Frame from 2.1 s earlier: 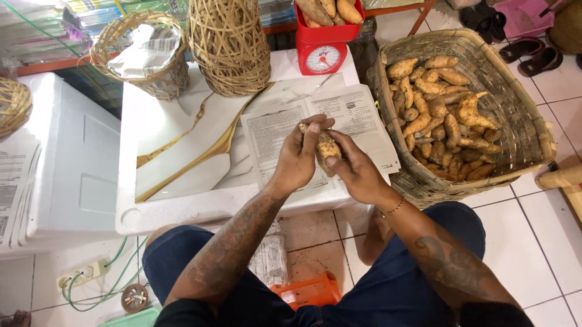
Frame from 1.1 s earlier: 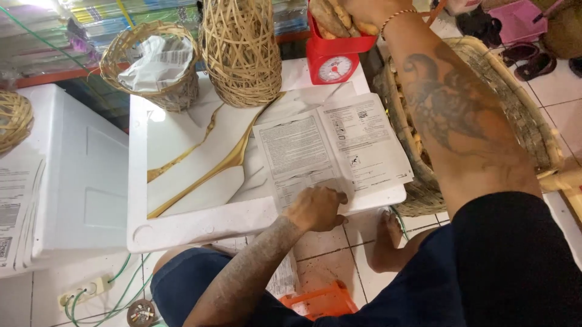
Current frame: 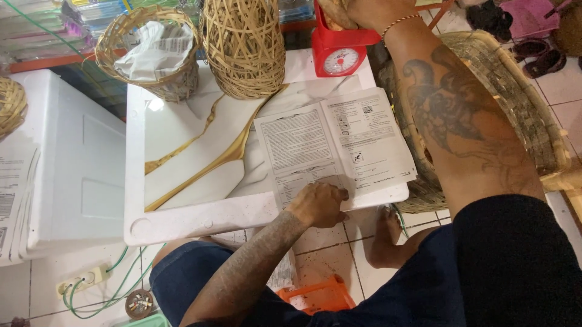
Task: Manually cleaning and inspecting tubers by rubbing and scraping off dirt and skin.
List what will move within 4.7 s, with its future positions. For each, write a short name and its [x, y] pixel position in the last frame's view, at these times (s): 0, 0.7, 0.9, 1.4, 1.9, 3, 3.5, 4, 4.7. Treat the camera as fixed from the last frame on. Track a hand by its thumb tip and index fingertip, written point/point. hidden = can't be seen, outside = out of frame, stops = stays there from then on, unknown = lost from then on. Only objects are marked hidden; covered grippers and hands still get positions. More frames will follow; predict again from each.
left hand: [345, 213]/[345, 198] [354, 220]/[352, 205] [350, 222]/[351, 205] [353, 222]/[351, 205] [350, 225]/[351, 205] [350, 221]/[351, 206] [353, 218]/[351, 205] stops
right hand: [366, 14]/[386, 25] [434, 147]/[436, 139] [452, 156]/[451, 145] [466, 151]/[468, 147] [491, 135]/[499, 135] [443, 154]/[445, 153] [445, 146]/[440, 154] [448, 159]/[448, 148] [482, 129]/[481, 113]

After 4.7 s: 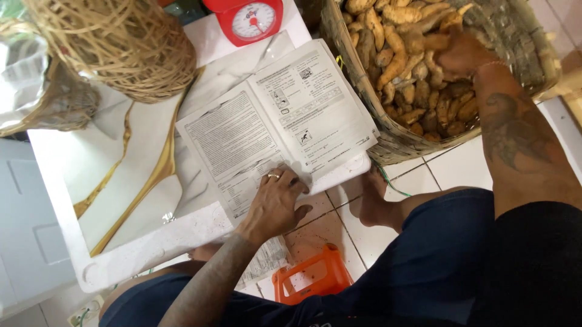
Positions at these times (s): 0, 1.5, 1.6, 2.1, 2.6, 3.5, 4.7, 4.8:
smooth tapered sweet potato: hidden [285, 157] [278, 162] [277, 176] [295, 189] [308, 220] [270, 118] [262, 122]
left hand: [311, 208]/[306, 192] [287, 168]/[279, 122] [280, 163]/[281, 126] [284, 176]/[287, 149] [298, 198]/[296, 151] [319, 228]/[316, 181] [280, 126]/[291, 118] [277, 121]/[289, 116]
right hand: [441, 60]/[439, 38] [305, 172]/[300, 130] [298, 184]/[290, 141] [300, 196]/[287, 146] [313, 195]/[288, 153] [332, 215]/[282, 179] [313, 133]/[269, 81] [309, 139]/[265, 89]

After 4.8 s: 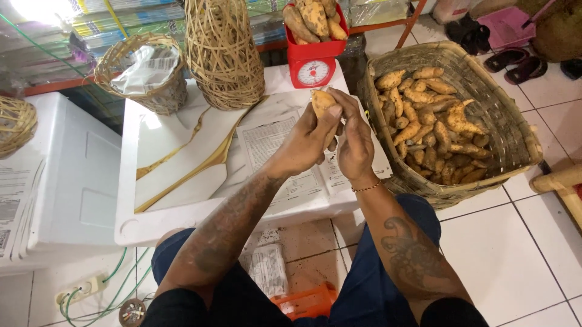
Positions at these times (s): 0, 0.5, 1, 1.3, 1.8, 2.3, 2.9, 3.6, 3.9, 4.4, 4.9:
smooth tapered sweet potato: [325, 108] [321, 119] [319, 111] [325, 116] [326, 129] [335, 118] [330, 125] [325, 134] [325, 136] [330, 135] [329, 141]
left hand: [336, 106]/[340, 114] [331, 119]/[331, 125] [325, 117]/[327, 121] [335, 132]/[335, 112] [345, 147]/[337, 140] [349, 128]/[338, 139] [335, 135]/[334, 140] [335, 126]/[337, 151] [331, 126]/[333, 155] [331, 143]/[332, 152] [329, 141]/[332, 151]
right hand: [356, 118]/[332, 89] [346, 116]/[317, 105] [339, 122]/[322, 91] [345, 124]/[325, 95] [355, 128]/[322, 109] [361, 117]/[329, 102] [349, 132]/[325, 102] [342, 142]/[319, 113] stops

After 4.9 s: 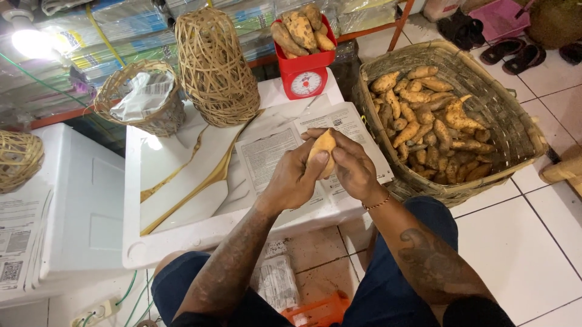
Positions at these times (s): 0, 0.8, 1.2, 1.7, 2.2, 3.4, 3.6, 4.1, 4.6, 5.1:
left hand: [321, 153]/[326, 162] [337, 174]/[328, 153] [327, 171]/[311, 170] [322, 177]/[320, 157] [324, 174]/[323, 143] [323, 162]/[313, 168] [330, 176]/[319, 169] [337, 180]/[328, 169] [333, 180]/[322, 173] [330, 180]/[322, 177]
right hand: [335, 151]/[309, 126] [333, 130]/[314, 145] [323, 142]/[315, 141] [331, 137]/[323, 150] [342, 129]/[317, 146] [316, 148]/[322, 135] [342, 128]/[330, 145] [344, 127]/[327, 134] [328, 145]/[329, 120] [328, 145]/[329, 123]

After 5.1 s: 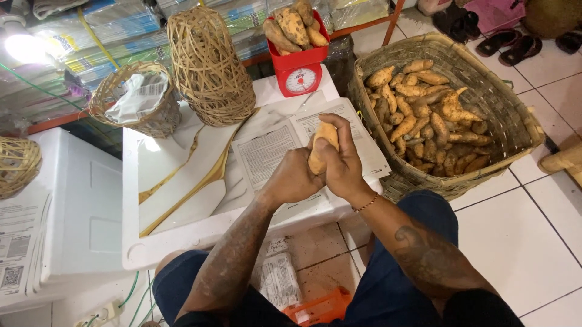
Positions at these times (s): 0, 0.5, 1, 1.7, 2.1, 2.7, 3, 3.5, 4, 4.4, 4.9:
smooth tapered sweet potato: [323, 147] [324, 153] [331, 155] [326, 159] [336, 161] [335, 158] [337, 160] [337, 158] [337, 158] [331, 161] [337, 161]
left hand: [326, 176]/[318, 173] [327, 177]/[319, 174] [343, 167]/[327, 161] [338, 165]/[328, 173] [330, 183]/[337, 161] [331, 175]/[337, 172] [331, 180]/[341, 160] [330, 181]/[341, 157] [336, 173]/[340, 159] [340, 171]/[337, 166] [334, 180]/[340, 164]
right hand: [322, 141]/[323, 118] [333, 130]/[320, 125] [345, 128]/[335, 128] [337, 135]/[332, 137] [345, 126]/[335, 133] [340, 125]/[332, 133] [343, 124]/[335, 134] [341, 118]/[333, 128] [341, 121]/[336, 131] [333, 127]/[332, 138] [340, 125]/[336, 136]

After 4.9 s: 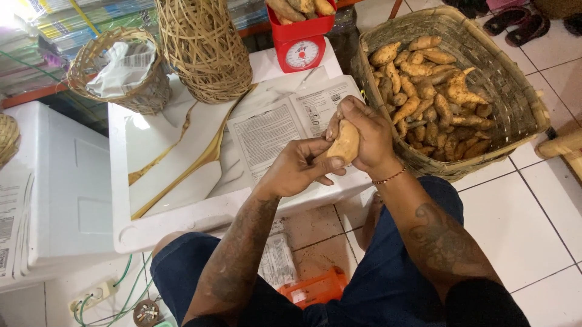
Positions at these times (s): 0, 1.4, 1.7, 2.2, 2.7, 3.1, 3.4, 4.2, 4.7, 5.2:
smooth tapered sweet potato: [343, 144] [329, 145] [332, 143] [331, 143] [332, 136] [333, 130] [337, 136] [335, 153] [336, 151] [337, 148]
left hand: [341, 164]/[346, 147] [314, 133]/[322, 166] [317, 133]/[321, 168] [336, 168]/[319, 163] [327, 163]/[316, 159] [334, 160]/[331, 134] [336, 155]/[337, 138] [342, 145]/[341, 145] [342, 149]/[342, 147] [340, 141]/[340, 150]
right hand: [348, 104]/[342, 117] [326, 132]/[319, 122] [327, 138]/[320, 119] [327, 142]/[320, 102] [319, 130]/[322, 108] [327, 120]/[333, 97] [359, 101]/[333, 113] [356, 107]/[334, 129] [354, 105]/[333, 126] [359, 104]/[335, 123]

